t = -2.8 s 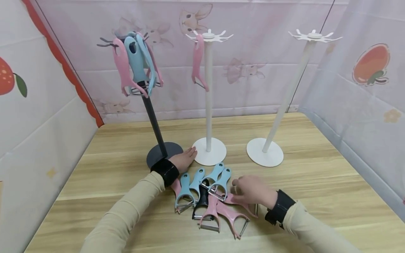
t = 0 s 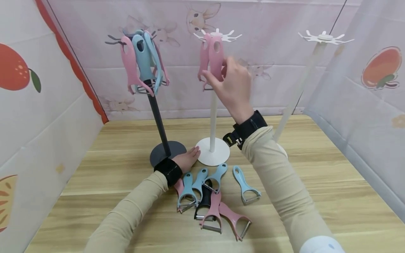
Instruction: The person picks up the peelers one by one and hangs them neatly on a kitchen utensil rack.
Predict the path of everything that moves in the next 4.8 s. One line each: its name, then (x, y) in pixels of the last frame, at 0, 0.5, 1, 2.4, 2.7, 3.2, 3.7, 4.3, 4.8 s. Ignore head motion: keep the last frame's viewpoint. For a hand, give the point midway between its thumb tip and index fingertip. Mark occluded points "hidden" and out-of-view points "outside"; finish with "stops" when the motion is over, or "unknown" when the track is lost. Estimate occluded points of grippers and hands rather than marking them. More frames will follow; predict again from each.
light blue peeler: (244, 184) (244, 184) (244, 184) (235, 178) (236, 172) (242, 134) (243, 74) (232, 61) (229, 61)
left hand: (194, 157) (194, 157) (194, 156) (202, 156) stops
right hand: (209, 70) (221, 96) (229, 149) (240, 186) (241, 179) (244, 139) (241, 78) (230, 62) (228, 74)

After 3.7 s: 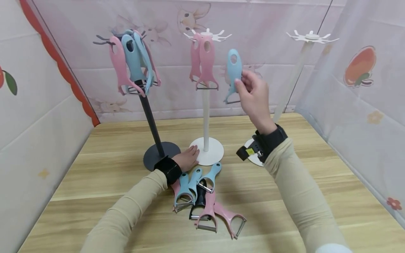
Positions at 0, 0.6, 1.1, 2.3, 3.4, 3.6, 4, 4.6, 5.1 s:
light blue peeler: (234, 74) (223, 61) stops
pink peeler: (227, 216) (227, 216) (227, 216) (227, 216) (224, 210) (226, 205) (232, 187) (237, 118) (237, 66)
right hand: (232, 77) (221, 62) (219, 74) (216, 160) (225, 212) (227, 208) (229, 185) (234, 114) (234, 63)

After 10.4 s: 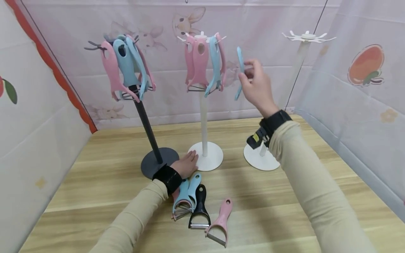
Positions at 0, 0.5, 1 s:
light blue peeler: (241, 72) (225, 51) hidden
right hand: (238, 69) (222, 46) unknown

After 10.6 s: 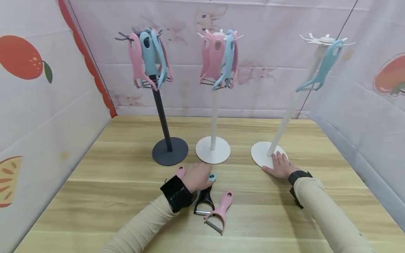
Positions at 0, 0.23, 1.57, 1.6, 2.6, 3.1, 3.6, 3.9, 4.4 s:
light blue peeler: (210, 179) (211, 181) (238, 147) (241, 144) (314, 61) (320, 60) (313, 69) stops
left hand: (207, 179) (206, 184) (234, 148) (237, 144) (305, 64) (313, 68) (286, 95) (265, 115) (226, 145)

